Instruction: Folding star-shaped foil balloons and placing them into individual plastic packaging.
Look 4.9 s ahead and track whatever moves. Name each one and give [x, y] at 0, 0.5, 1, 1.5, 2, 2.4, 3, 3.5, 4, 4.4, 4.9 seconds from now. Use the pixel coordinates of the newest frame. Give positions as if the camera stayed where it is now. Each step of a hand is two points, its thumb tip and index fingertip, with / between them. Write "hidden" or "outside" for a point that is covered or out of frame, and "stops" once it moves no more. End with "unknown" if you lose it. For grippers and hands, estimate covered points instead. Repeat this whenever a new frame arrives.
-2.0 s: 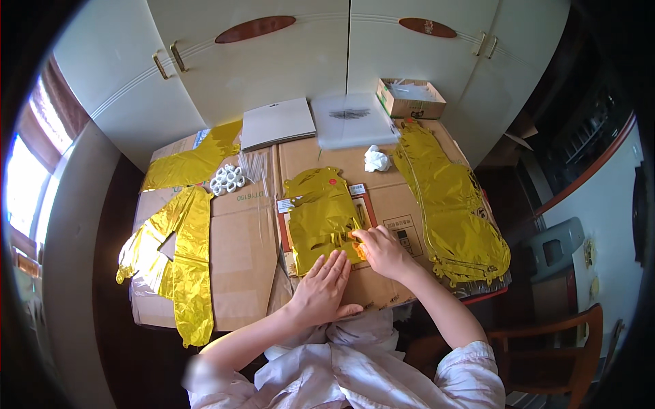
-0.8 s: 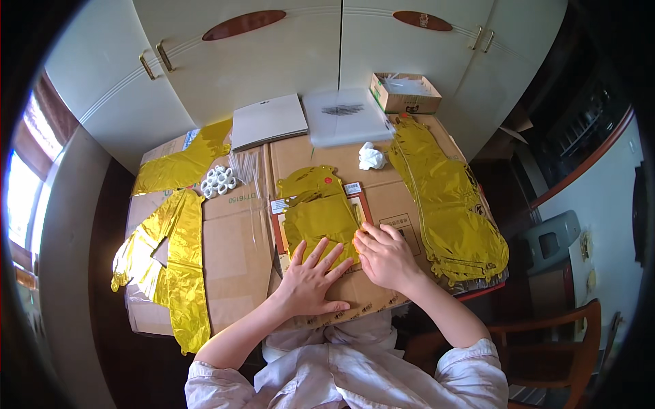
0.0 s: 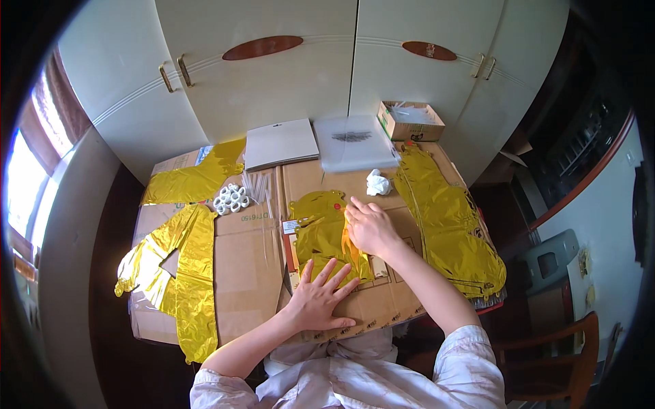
folded gold foil balloon: [325, 235] [328, 238] [328, 244] [329, 251] [345, 251] [332, 221] [327, 239] [322, 231] [315, 242] stops
FALL backing card with grey back: [293, 245] [371, 243] [339, 194] [398, 191] [414, 244] [360, 284] [326, 314] [327, 295] [365, 313] [336, 319] [331, 296]
right hand: [350, 225]/[349, 210] [357, 218]/[355, 202] [363, 159]/[366, 159] [455, 175]/[455, 177] [452, 233]/[452, 232] [416, 312]/[413, 306] [366, 350]/[347, 335] [357, 328]/[342, 303] [383, 358]/[373, 344] [352, 363]/[342, 351] [351, 340]/[337, 326]

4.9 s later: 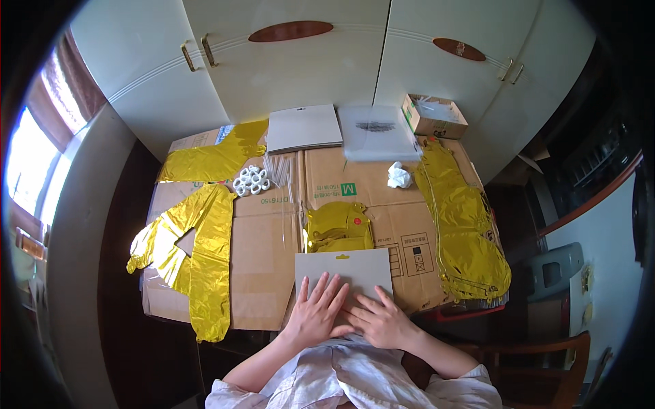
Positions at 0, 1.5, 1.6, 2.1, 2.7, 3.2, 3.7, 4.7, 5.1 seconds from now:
folded gold foil balloon: [339, 231] [330, 221] [331, 221] [333, 223] [335, 231] [333, 229] [332, 253] [351, 250] [349, 253]
left hand: [354, 328]/[345, 285] [358, 302]/[353, 267] [358, 302]/[353, 267] [349, 330]/[357, 290] [344, 334]/[355, 301] [351, 324]/[354, 290] [350, 323]/[353, 290] [354, 278]/[340, 248] [354, 285]/[339, 248]
right hand: [359, 328]/[347, 314] [348, 226]/[350, 209] [349, 226]/[352, 211] [351, 224]/[352, 215] [350, 225]/[348, 214] [353, 234]/[348, 217] [362, 260]/[355, 257] [359, 273]/[355, 266] [358, 277]/[357, 267]

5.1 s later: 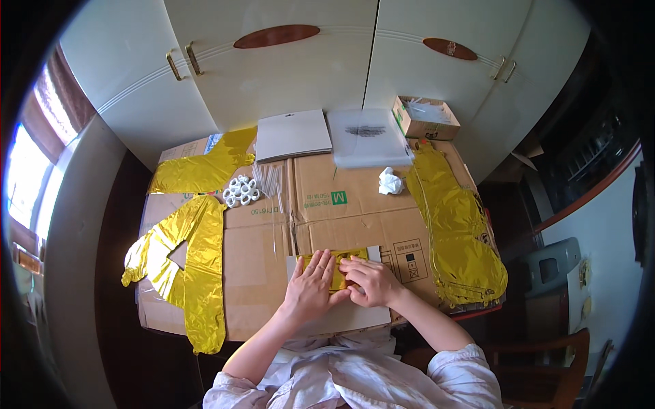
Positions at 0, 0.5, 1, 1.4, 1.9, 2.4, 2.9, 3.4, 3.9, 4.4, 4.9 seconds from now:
folded gold foil balloon: [338, 268] [336, 271] [333, 271] [336, 273] [335, 281] [335, 286] [336, 292] [337, 291] [334, 297] [334, 294] [338, 311]
FALL backing card with grey back: [340, 297] [340, 297] [340, 297] [340, 297] [340, 297] [339, 300] [424, 308] [442, 258] stops
left hand: [347, 294]/[330, 257] [345, 293]/[331, 257] [331, 296]/[306, 254] [344, 254]/[351, 228] [360, 269]/[372, 246] unknown
right hand: [351, 286]/[350, 276] [341, 280]/[343, 251] [349, 282]/[355, 250] [349, 280]/[355, 250] [353, 316]/[357, 284] [353, 322]/[347, 310] [450, 331]/[446, 327] [431, 303]/[437, 278] [355, 329]/[355, 288] [355, 328]/[354, 288] [367, 337]/[359, 308]

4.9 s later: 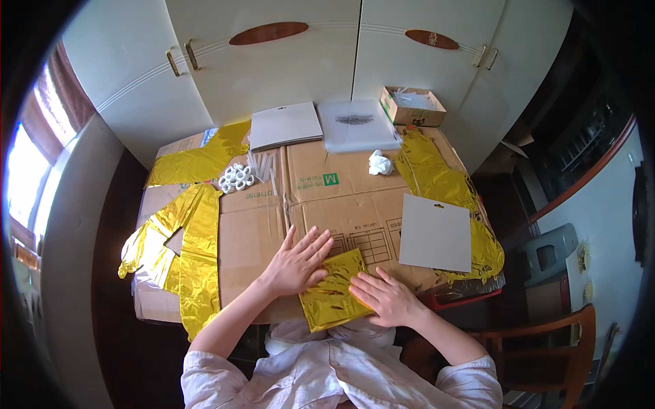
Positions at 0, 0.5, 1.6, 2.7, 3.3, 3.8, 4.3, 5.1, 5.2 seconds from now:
folded gold foil balloon: [334, 291] [344, 304] [302, 241] [377, 252] [368, 259] [350, 280] [347, 284] [347, 291] [346, 292]
FALL backing card with grey back: [436, 234] [436, 234] [403, 244] [376, 251] [367, 257] [349, 276] [350, 278] [350, 284] [347, 285]
left hand: [328, 278]/[331, 241] [321, 323]/[335, 310] [280, 253]/[285, 243] [397, 313]/[406, 312] [379, 305]/[391, 307] [360, 317]/[373, 321] [348, 309]/[365, 317] [350, 316]/[361, 317] [343, 322]/[353, 323]
right hand: [365, 318]/[355, 287] [379, 309]/[370, 305] [369, 263]/[375, 248] [389, 228]/[377, 219] [390, 239]/[385, 227] [375, 266]/[373, 246] [344, 281]/[332, 257] [350, 275]/[340, 250] [367, 238]/[363, 215]

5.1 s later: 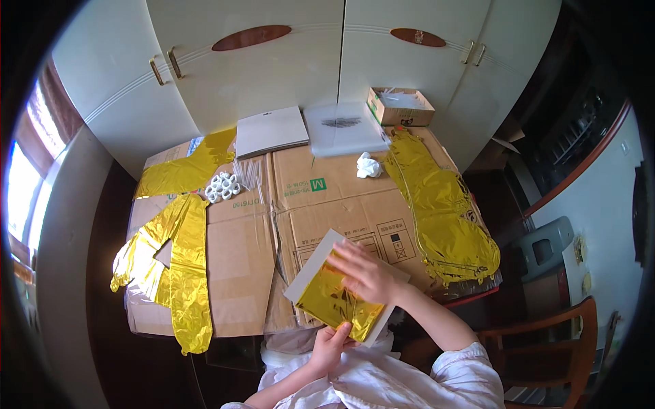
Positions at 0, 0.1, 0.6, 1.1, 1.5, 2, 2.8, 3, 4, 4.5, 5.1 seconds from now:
folded gold foil balloon: [340, 298] [339, 298] [280, 310] [283, 308] [268, 311] [270, 299] [308, 307] [300, 305] [306, 315] [307, 305] [307, 294]
FALL backing card with grey back: [343, 290] [340, 292] [280, 302] [284, 301] [269, 305] [269, 292] [305, 302] [300, 298] [305, 304] [304, 296] [305, 287]
clear plastic bag with warning text: hidden hidden [340, 129] [346, 129] [350, 220] [343, 232] [332, 239] [327, 247] [305, 284] stops
left hand: [344, 323]/[356, 323] [337, 329]/[348, 329] [290, 340]/[292, 348] [289, 338]/[295, 345] [273, 343]/[280, 346] [281, 329]/[289, 326] [313, 339]/[319, 339] [308, 336]/[315, 336] [310, 349]/[316, 342] [310, 335]/[314, 338] [306, 334]/[315, 335]
right hand: [342, 281]/[331, 256] [358, 243]/[353, 219] [339, 159]/[335, 140] [347, 137]/[349, 136] [319, 239]/[327, 226] [334, 254]/[332, 244] [316, 266]/[318, 266] [311, 277]/[311, 273] [308, 331]/[303, 326] [308, 336]/[298, 325] [312, 334]/[298, 318]

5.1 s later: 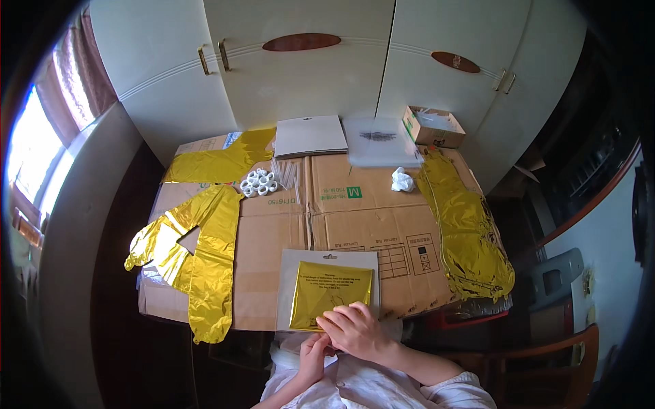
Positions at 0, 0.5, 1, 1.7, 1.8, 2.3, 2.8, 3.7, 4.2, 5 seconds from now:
folded gold foil balloon: [331, 297] [330, 293] [328, 287] [330, 274] [331, 268] [328, 250] [331, 234] [331, 249] [331, 254] [346, 261]
FALL backing card with grey back: [330, 290] [329, 287] [327, 281] [327, 269] [327, 262] [323, 251] [328, 236] [329, 244] [330, 248] [347, 252]
clear plastic bag with warning text: [330, 290] [329, 288] [327, 282] [327, 270] [328, 263] [323, 251] [328, 236] [329, 246] [330, 250] [347, 254]
left hand: [323, 337]/[333, 339] [326, 335]/[335, 337] [322, 333]/[332, 338] [308, 330]/[314, 339] [291, 307]/[294, 306] [249, 195]/[245, 196] [304, 270]/[310, 263] [351, 318]/[338, 287] [311, 263]/[312, 242] [343, 261]/[337, 234]
right hand: [332, 336]/[321, 319] [332, 331]/[325, 316] [334, 325]/[329, 309] [347, 310]/[340, 299] [345, 303]/[341, 293] [350, 277]/[350, 276] [354, 249]/[359, 255] [347, 281]/[350, 283] [340, 279]/[340, 263] [347, 272]/[351, 244]

